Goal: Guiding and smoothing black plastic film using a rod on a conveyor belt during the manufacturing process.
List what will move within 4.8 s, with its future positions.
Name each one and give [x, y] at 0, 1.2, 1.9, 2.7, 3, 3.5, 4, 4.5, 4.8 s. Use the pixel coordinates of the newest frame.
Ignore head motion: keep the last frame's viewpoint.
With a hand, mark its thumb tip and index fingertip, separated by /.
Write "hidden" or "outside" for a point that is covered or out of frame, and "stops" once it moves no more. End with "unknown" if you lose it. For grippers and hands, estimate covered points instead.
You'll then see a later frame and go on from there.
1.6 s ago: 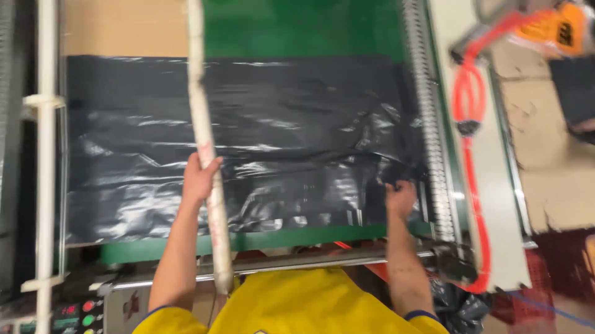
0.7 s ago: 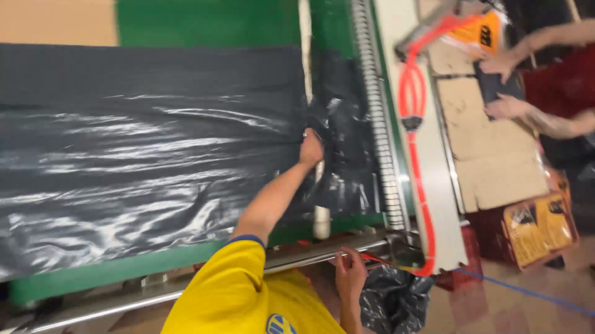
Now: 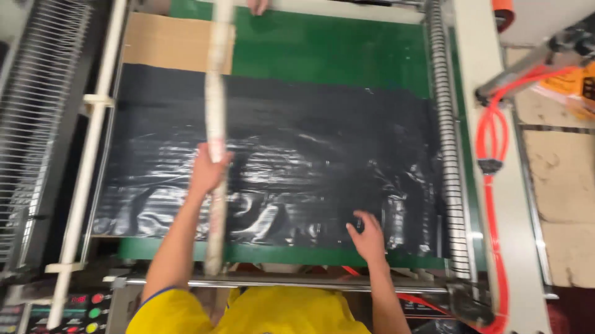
long white wrapped rod: [217, 130] [394, 165] [93, 156] [398, 170] [340, 152] [87, 153] [251, 147] [395, 169] [284, 142]
left hand: [231, 154]/[216, 147] [400, 173]/[388, 172] [118, 172]/[103, 176] [405, 182]/[393, 181] [347, 168]/[337, 160] [122, 178]/[101, 179] [264, 158]/[259, 160] [402, 179]/[389, 176] [291, 161]/[281, 157]
right hand: [348, 228]/[354, 216] [395, 255]/[396, 251] [286, 225]/[284, 223] [392, 264]/[390, 260] [384, 240]/[388, 231] [275, 201]/[277, 186] [317, 250]/[316, 244] [391, 251]/[390, 248] [363, 221]/[379, 207]

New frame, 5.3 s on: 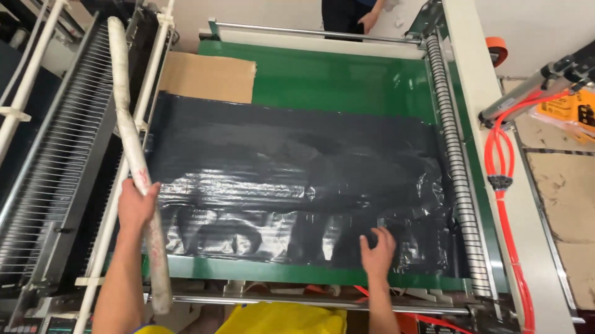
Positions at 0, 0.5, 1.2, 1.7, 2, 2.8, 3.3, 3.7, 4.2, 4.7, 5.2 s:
long white wrapped rod: [137, 163] [345, 178] [276, 169] [148, 173] [278, 165] [255, 167] [138, 165] [345, 177] [331, 190] [247, 191] [151, 167]
black plastic film sheets: [297, 186] [288, 183] [316, 193] [316, 193] [311, 187] [294, 188] stops
left hand: [159, 184]/[141, 186] [351, 172]/[342, 179] [286, 189]/[272, 185] [170, 193]/[151, 193] [289, 182]/[275, 178] [268, 186]/[258, 184] [158, 180]/[136, 182] [348, 201]/[334, 197] [338, 202]/[327, 204] [258, 202]/[254, 206] [167, 184]/[153, 185]
right hand: [364, 237]/[373, 229] [383, 267]/[384, 262] [366, 251]/[368, 241] [316, 253]/[317, 244] [352, 263]/[352, 255] [378, 267]/[387, 249] [334, 249]/[336, 240] [363, 273]/[362, 265] [378, 277]/[376, 271] [317, 261]/[315, 252] [295, 262]/[294, 254]

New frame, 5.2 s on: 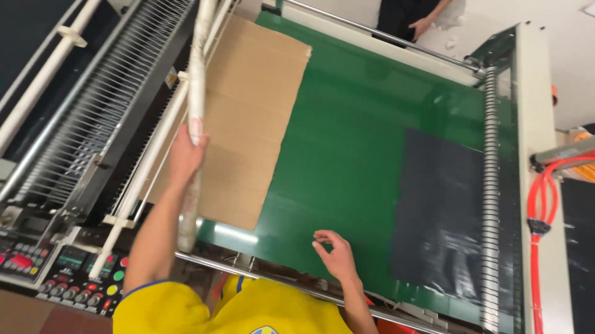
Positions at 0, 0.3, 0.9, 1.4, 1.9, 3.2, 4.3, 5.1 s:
long white wrapped rod: [196, 116] [167, 116] [409, 188] [333, 161] [191, 138] [228, 127] [307, 141] [309, 153]
black plastic film sheets: hidden hidden [554, 193] [554, 193] [318, 160] [321, 171] stops
left hand: [207, 136]/[193, 134] [182, 135]/[164, 135] [414, 199]/[408, 202] [339, 175]/[332, 173] [205, 155]/[187, 151] [238, 142]/[222, 140] [313, 160]/[301, 155] [314, 171]/[299, 165]
right hand: [315, 242]/[315, 235] [336, 260]/[336, 252] [406, 288]/[404, 281] [397, 267]/[405, 258] [391, 255]/[408, 251] [345, 272]/[345, 265] [390, 250]/[395, 242] [355, 255]/[355, 250]

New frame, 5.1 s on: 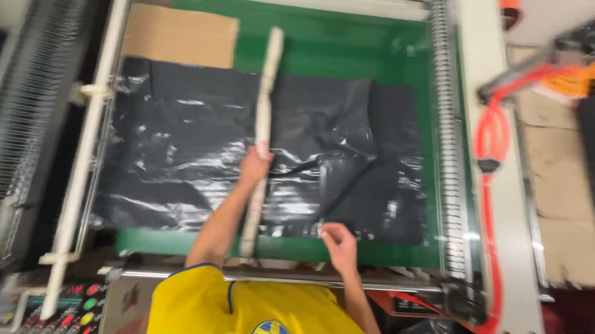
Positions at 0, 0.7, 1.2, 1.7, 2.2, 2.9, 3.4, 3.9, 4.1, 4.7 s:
long white wrapped rod: [263, 137] [338, 140] [93, 164] [282, 128] [369, 137] [51, 163] [314, 149] [354, 154] [270, 142] [108, 139]
black plastic film sheets: [265, 156] [265, 156] [265, 156] [253, 154] [262, 162] [262, 162] [259, 161] [274, 166] stops
left hand: [271, 155]/[256, 153] [344, 156]/[333, 154] [120, 177]/[102, 178] [276, 141]/[278, 140] [377, 153]/[365, 153] [84, 171]/[61, 176] [323, 166]/[310, 166] [360, 170]/[348, 167] [280, 163]/[268, 162] [131, 159]/[110, 162]
right hand: [324, 233]/[324, 228] [369, 230]/[370, 225] [281, 193]/[287, 178] [341, 232]/[341, 226] [383, 245]/[382, 243] [286, 227]/[285, 223] [349, 260]/[346, 257] [377, 262]/[375, 259] [356, 252]/[353, 249] [264, 248]/[262, 247]

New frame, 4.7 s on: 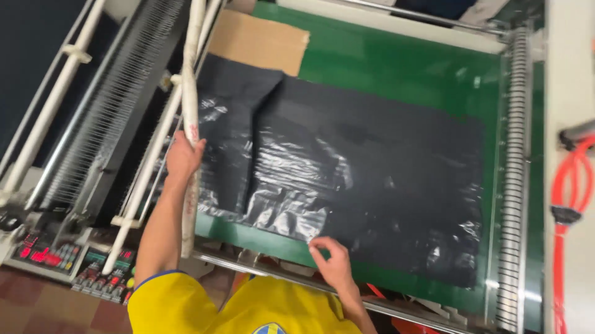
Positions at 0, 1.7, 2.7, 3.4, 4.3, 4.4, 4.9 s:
long white wrapped rod: [191, 121] hidden [297, 136] [245, 124] [329, 144] [273, 135] [152, 137]
right hand: [313, 247]/[311, 245] [291, 237]/[291, 226] [371, 220]/[375, 210] [381, 249]/[380, 245] [381, 262]/[385, 256] [359, 250]/[363, 243] [302, 220]/[318, 199]

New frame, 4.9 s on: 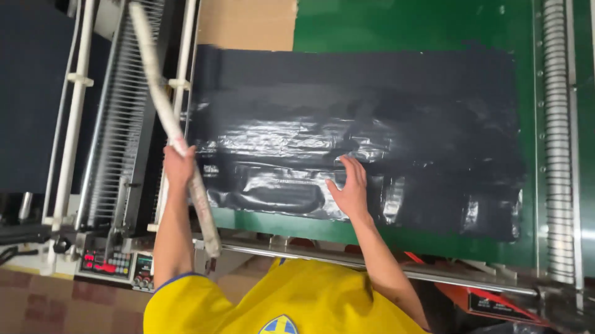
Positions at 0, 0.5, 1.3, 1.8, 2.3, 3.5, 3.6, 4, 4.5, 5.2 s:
long white wrapped rod: [173, 132] [373, 118] [276, 119] [195, 126] [441, 134] [195, 131] [225, 123] [433, 150] [342, 142] [207, 134]
black plastic film sheets: [353, 139] [345, 128] [343, 142] [354, 145] [327, 138] [330, 145] stops
left hand: [194, 148]/[176, 150] [378, 133]/[361, 131] [288, 141]/[280, 140] [214, 140]/[201, 141] [458, 145]/[444, 141] [213, 143]/[200, 145] [241, 136]/[228, 140] [432, 167]/[417, 166] [350, 154]/[340, 156] [220, 146]/[210, 146]
right hand: [329, 184]/[342, 161] [411, 220]/[417, 211] [474, 217]/[480, 219] [388, 205]/[393, 202] [432, 239]/[435, 233] [415, 202]/[417, 201] [412, 208]/[414, 207] [440, 231]/[441, 228] [421, 231]/[423, 228] [334, 218]/[335, 215]

